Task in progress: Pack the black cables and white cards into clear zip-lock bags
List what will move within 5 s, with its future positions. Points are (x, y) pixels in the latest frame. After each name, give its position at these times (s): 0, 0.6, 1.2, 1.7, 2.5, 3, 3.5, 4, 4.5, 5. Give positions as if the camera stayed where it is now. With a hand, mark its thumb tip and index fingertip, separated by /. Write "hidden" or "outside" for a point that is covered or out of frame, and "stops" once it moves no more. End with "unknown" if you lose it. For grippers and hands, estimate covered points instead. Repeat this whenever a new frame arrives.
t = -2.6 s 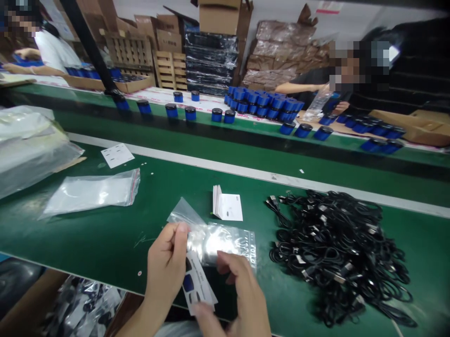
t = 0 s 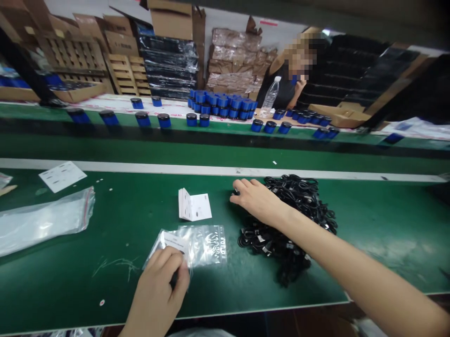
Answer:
clear zip-lock bag: (167, 252) (169, 252) (167, 258) (178, 263) (186, 283) (188, 282) (193, 281) (195, 274) (195, 285) (195, 283)
white printed card: (170, 248) (172, 248) (166, 252) (171, 256) (185, 288) (189, 289) (193, 287) (195, 289) (195, 299) (195, 294)
coiled black USB cable: (240, 195) (191, 267) (195, 268) (194, 272) (182, 279) (185, 287) (193, 288) (195, 293) (196, 299) (196, 294)
left hand: (184, 261)/(182, 280) (181, 263)/(187, 267) (185, 275)/(191, 278) (186, 281)/(194, 289) (197, 280)/(197, 271) (183, 258)/(182, 271) (180, 260)/(177, 275) (196, 257)/(203, 257) (193, 261)/(202, 262) (195, 264)/(194, 281)
right hand: (244, 198)/(235, 205) (200, 274)/(192, 293) (201, 272)/(192, 282) (209, 284)/(195, 296) (203, 270)/(197, 261) (204, 258)/(208, 271) (208, 257)/(217, 272) (200, 248)/(197, 263) (203, 256)/(201, 274) (201, 266)/(203, 282)

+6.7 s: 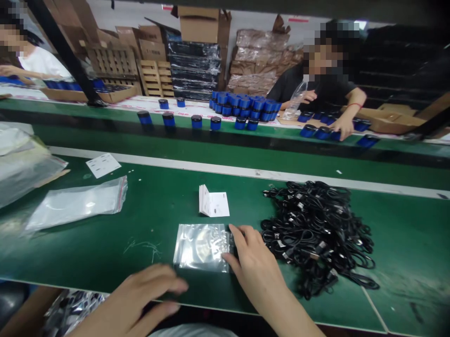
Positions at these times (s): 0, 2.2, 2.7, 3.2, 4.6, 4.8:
clear zip-lock bag: (204, 247) hidden hidden (209, 245) (214, 244) (206, 240)
coiled black USB cable: hidden hidden hidden (321, 293) (229, 261) (231, 266)

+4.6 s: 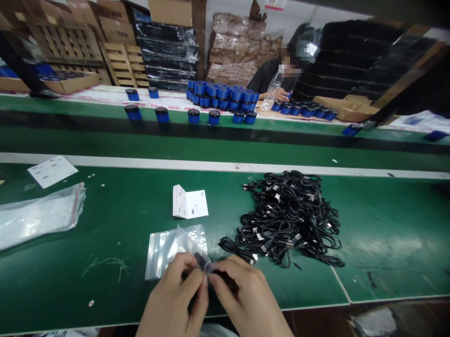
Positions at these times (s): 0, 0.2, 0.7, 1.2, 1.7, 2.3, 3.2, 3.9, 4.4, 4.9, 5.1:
clear zip-lock bag: (190, 250) (181, 246) (167, 248) (153, 249) (154, 249) (142, 245) (143, 248) (172, 250) (172, 239) (169, 244) (166, 248)
coiled black USB cable: (205, 267) (208, 271) (199, 250) (209, 242) (209, 242) (209, 242) (209, 242) (209, 242) (217, 245) (206, 258) (202, 263)
white printed card: hidden hidden hidden (184, 204) (190, 203) (153, 306) (166, 268) (176, 252) (170, 236) (167, 242) (162, 247)
left hand: (198, 277)/(202, 285) (192, 268)/(195, 277) (180, 251)/(178, 268) (166, 252)/(164, 270) (167, 249)/(159, 272) (143, 245)/(141, 266) (151, 256)/(152, 269) (179, 281)/(185, 290) (183, 254)/(186, 263) (181, 257)/(182, 271) (183, 262)/(186, 272)
right hand: (218, 274)/(205, 273) (220, 274)/(211, 273) (205, 254)/(197, 242) (170, 193)/(184, 196) (189, 191)/(190, 197) (157, 280)/(151, 272) (186, 282)/(174, 289) (192, 267)/(183, 258) (223, 248)/(220, 248) (220, 263)/(213, 265) (213, 265)/(207, 273)

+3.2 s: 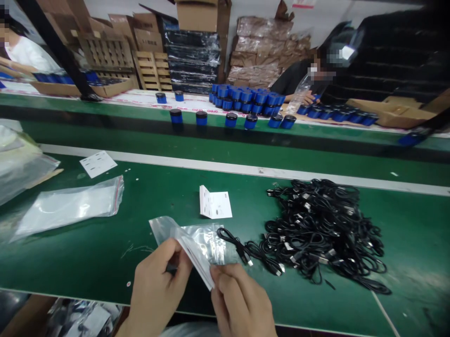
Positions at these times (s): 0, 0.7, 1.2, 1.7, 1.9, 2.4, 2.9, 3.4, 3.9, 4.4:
clear zip-lock bag: (176, 240) (201, 245) (200, 235) (198, 239) (195, 243) (208, 257) (222, 293) (221, 285) (228, 290) (226, 289)
coiled black USB cable: (234, 244) (234, 244) (244, 247) (232, 259) (229, 263) (212, 270) (215, 291) (214, 292) (225, 296) (224, 298)
white printed card: (199, 262) (205, 248) (198, 232) (196, 237) (192, 242) (200, 254) (220, 293) (223, 292) (229, 296) (227, 294)
left hand: (183, 249)/(183, 261) (209, 276)/(214, 287) (210, 251)/(213, 260) (209, 254)/(210, 267) (211, 259)/(214, 269) (215, 277)/(225, 287) (237, 305)/(228, 259) (223, 263)/(222, 275) (213, 257)/(209, 276) (217, 260)/(216, 273)
right hand: (219, 278)/(207, 283) (220, 265)/(212, 255) (252, 251)/(248, 250) (248, 265)/(240, 267) (242, 267)/(235, 273) (236, 277)/(216, 277) (233, 284)/(227, 293) (236, 270)/(237, 284) (243, 263)/(249, 279) (236, 262)/(238, 278)

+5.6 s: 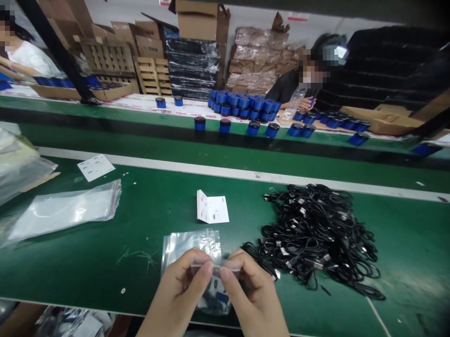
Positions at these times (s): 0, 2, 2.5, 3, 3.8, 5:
clear zip-lock bag: (191, 248) (167, 281) (182, 289) (195, 281) (201, 260) (171, 257)
right hand: (223, 264)/(225, 283) (205, 290)/(197, 293) (213, 275)/(212, 294) (202, 282)/(208, 297) (213, 289)/(205, 266) (202, 251)/(200, 253)

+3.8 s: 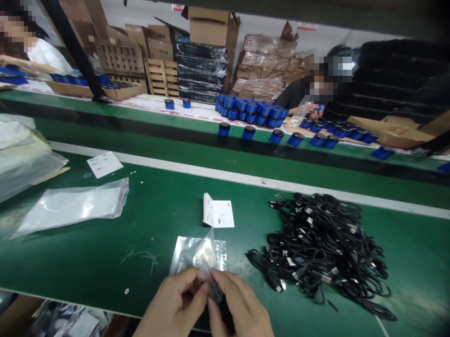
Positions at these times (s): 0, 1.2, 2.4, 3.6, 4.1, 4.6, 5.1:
coiled black USB cable: (266, 270) (266, 270) (266, 270) (266, 270) (266, 270) (266, 270) (238, 281)
clear zip-lock bag: (207, 265) (178, 260) (183, 253) (197, 246) (198, 254) (194, 261) (200, 255)
white printed card: hidden hidden (198, 296) (212, 254) (202, 257) (192, 260) (197, 250)
left hand: (212, 283)/(213, 297) (188, 265)/(187, 288) (175, 243)/(179, 258) (211, 271)/(214, 282) unknown
right hand: (219, 295)/(211, 272) (209, 256)/(207, 258) (204, 277)/(196, 294) (226, 276)/(215, 286) (222, 285)/(224, 272) (224, 283)/(215, 277) (242, 283)/(234, 286)

